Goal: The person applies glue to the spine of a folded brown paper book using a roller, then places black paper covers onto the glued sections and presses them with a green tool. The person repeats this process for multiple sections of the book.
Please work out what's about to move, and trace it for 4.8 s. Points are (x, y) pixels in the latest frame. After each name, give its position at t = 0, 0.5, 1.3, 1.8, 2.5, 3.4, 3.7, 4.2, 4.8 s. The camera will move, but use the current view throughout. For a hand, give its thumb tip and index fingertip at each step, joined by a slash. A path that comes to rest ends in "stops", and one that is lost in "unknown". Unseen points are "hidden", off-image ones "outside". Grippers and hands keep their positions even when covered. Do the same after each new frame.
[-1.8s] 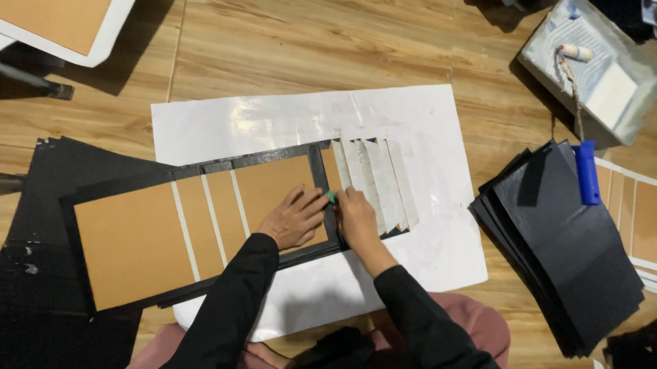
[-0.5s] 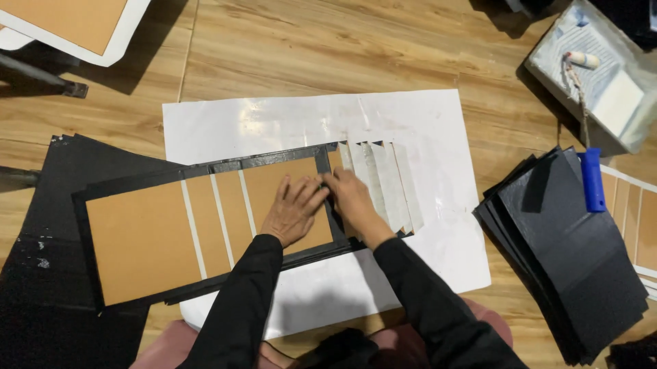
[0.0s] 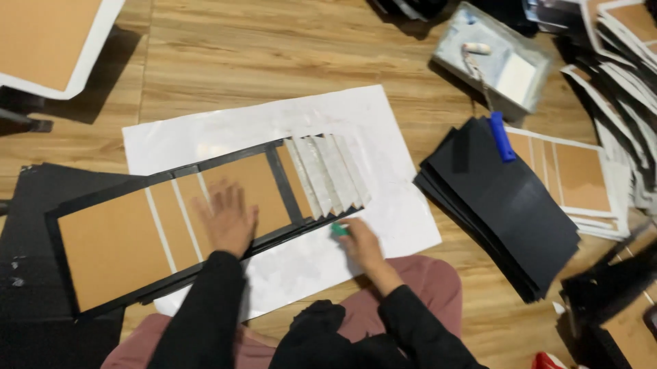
small green pressing tool: (339, 229) (375, 239) (428, 254) stops
black cloth: (320, 316) (320, 316) (315, 226) (312, 279) (316, 308) (253, 232) (264, 170) (327, 283) (342, 300)
black and brown book cover: (177, 225) (177, 225) (174, 226) (180, 215) (188, 228) (143, 205) (144, 197) (148, 206) (243, 265)
right hand: (339, 236)/(342, 221) (404, 226)/(406, 221) (320, 228)/(318, 215) (319, 270)/(309, 261) (323, 303)/(317, 288) (258, 230)/(253, 225) (277, 172)/(271, 166) (321, 262)/(326, 256) (372, 261)/(357, 256)

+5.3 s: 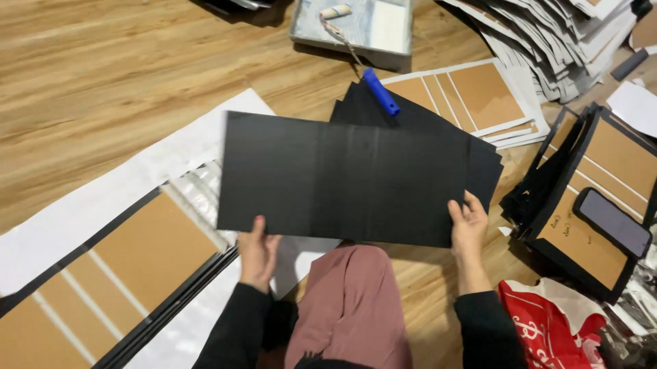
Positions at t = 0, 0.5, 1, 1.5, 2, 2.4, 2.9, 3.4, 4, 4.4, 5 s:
small green pressing tool: (352, 234) (352, 234) (352, 234) (352, 234) (352, 234) (352, 234) (358, 229) (172, 195) (183, 226) (190, 250) (159, 191)
black cloth: (280, 320) (269, 314) (258, 308) (262, 315) (403, 212) (421, 233) stops
black and brown book cover: (347, 179) (412, 150) stops
black and brown book cover: (87, 297) (87, 297) (87, 297) (87, 297) (81, 288) (76, 295) (72, 316) stops
left hand: (258, 212)/(255, 209) (316, 180)/(303, 165) (177, 271)/(181, 235) (207, 242)/(226, 223) (195, 263)/(212, 233) (196, 266)/(201, 233) (190, 264)/(192, 234) (188, 261)/(186, 238) (182, 258)/(172, 247) (182, 260)/(183, 226) (182, 259)/(181, 228)
right hand: (453, 202)/(459, 191) (482, 187)/(494, 177) (266, 323)/(249, 294) (271, 299)/(257, 291) (400, 217)/(407, 196) (373, 240)/(377, 232) (358, 239)/(364, 232) (174, 201)/(169, 187) (191, 233)/(189, 229) (195, 256)/(194, 250) (163, 200)/(154, 181)

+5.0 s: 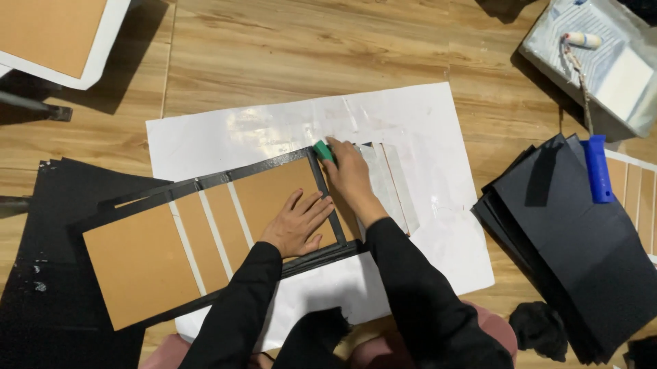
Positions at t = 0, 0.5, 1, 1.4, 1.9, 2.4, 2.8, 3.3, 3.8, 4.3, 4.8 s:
small green pressing tool: (324, 152) (319, 183) (333, 251) (316, 154) (333, 221) (370, 224) (338, 165) (337, 206) (341, 242) (339, 241) (323, 185)
left hand: (319, 235)/(335, 205) (316, 231)/(328, 198) (318, 228)/(329, 194) (317, 228)/(326, 194) (315, 227)/(328, 199) (317, 230)/(337, 209) (317, 233)/(336, 217) (317, 229)/(324, 219) (313, 229)/(331, 207) (312, 228)/(327, 208) (314, 228)/(317, 219)
right hand: (327, 165)/(329, 142) (328, 195)/(325, 184) (337, 259)/(338, 244) (323, 164)/(320, 148) (350, 232)/(339, 223) (367, 236)/(376, 224) (341, 175)/(340, 159) (347, 212)/(341, 209) (347, 250)/(347, 245) (348, 247)/(347, 248) (331, 192)/(324, 185)

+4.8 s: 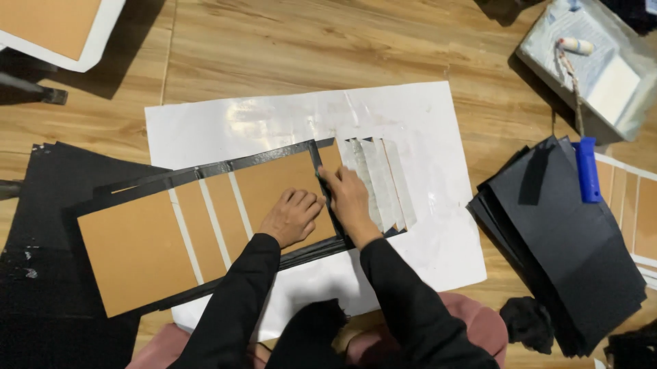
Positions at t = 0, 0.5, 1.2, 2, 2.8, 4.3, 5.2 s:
small green pressing tool: (320, 174) (313, 140) (374, 305) stops
black cloth: (528, 324) (528, 324) (513, 318) (305, 142) (334, 239) (318, 329) (318, 329)
black and brown book cover: (208, 227) (208, 227) (208, 227) (208, 227) (208, 227) (214, 240) (206, 239)
left hand: (312, 216)/(315, 207) (312, 213)/(312, 209) (281, 223)/(262, 194) (280, 220)/(262, 188) (281, 224)/(262, 192) (191, 238)/(194, 215) (94, 269)/(68, 268)
right hand: (329, 181)/(322, 173) (321, 154)/(313, 142) (510, 295)/(523, 291) (307, 151)/(300, 141) (338, 249)/(332, 242) (321, 207)/(306, 198) (292, 206)/(320, 197)

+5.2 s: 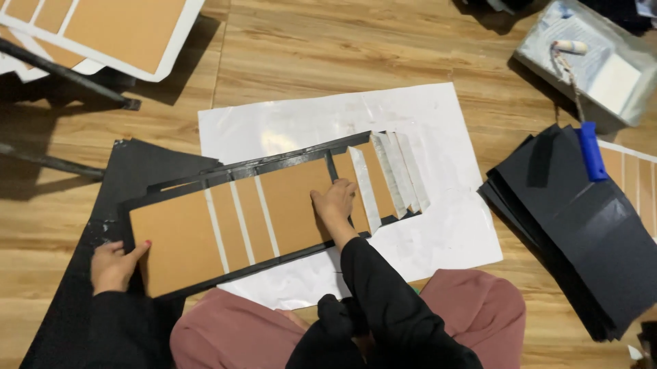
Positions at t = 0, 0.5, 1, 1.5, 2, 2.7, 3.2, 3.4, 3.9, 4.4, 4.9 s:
small green pressing tool: (389, 285) (389, 285) (389, 285) (389, 285) (384, 285) (381, 286) (395, 268) (400, 260) (366, 182) (320, 147) (344, 226)
black and brown book cover: (238, 225) (281, 172) (526, 252) (560, 218) (584, 213) stops
black and brown book cover: hidden (278, 211) (278, 211) (278, 211) (278, 211) (259, 204) (247, 205) (242, 211) (236, 219) stops
left hand: (148, 243)/(127, 244) (146, 216)/(144, 195) (485, 182)/(490, 185) (404, 186)/(424, 172) (343, 217)/(389, 189) (358, 206)/(371, 208) (333, 214)/(355, 208) (331, 220)/(356, 203) (330, 218)/(347, 199) (332, 214)/(332, 207) (328, 214)/(330, 206)
right hand: (313, 190)/(338, 184) (415, 208)/(429, 203) (645, 320)/(644, 324) (635, 324)/(646, 299) (397, 301)/(396, 277) (390, 296)/(396, 280) (399, 275)/(405, 263) (403, 266)/(408, 255) (363, 185)/(369, 173) (326, 154)/(325, 146) (352, 226)/(349, 223)

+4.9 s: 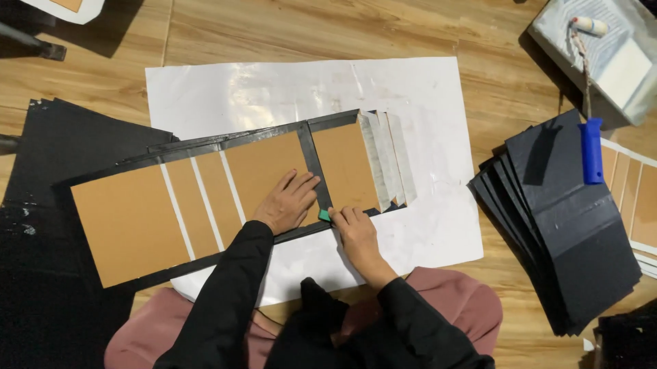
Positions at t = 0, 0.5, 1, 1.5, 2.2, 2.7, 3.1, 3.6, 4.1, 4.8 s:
small green pressing tool: (325, 215) (312, 165) (305, 127) (320, 215) (338, 300) (338, 300) (338, 300) (338, 300) (332, 297) (328, 297)
black and brown book cover: (200, 205) (200, 205) (200, 205) (200, 205) (195, 227) (301, 208) (515, 236) (560, 214) (573, 216) (573, 216)
left hand: (308, 204)/(311, 195) (309, 205)/(312, 197) (308, 202)/(311, 194) (292, 188)/(303, 162) (264, 266)/(286, 246) (174, 223)/(173, 211) (499, 156)/(482, 142) (487, 171)/(493, 153) (340, 207)/(393, 183) (349, 208)/(388, 196)
right hand: (334, 219)/(331, 216) (317, 171)/(317, 161) (312, 136)/(308, 127) (330, 221)/(324, 216) (329, 260)/(330, 229) (463, 241)/(470, 230) (599, 301)/(606, 296) (620, 307)/(630, 314) (349, 314)/(346, 283) (358, 319)/(329, 286)

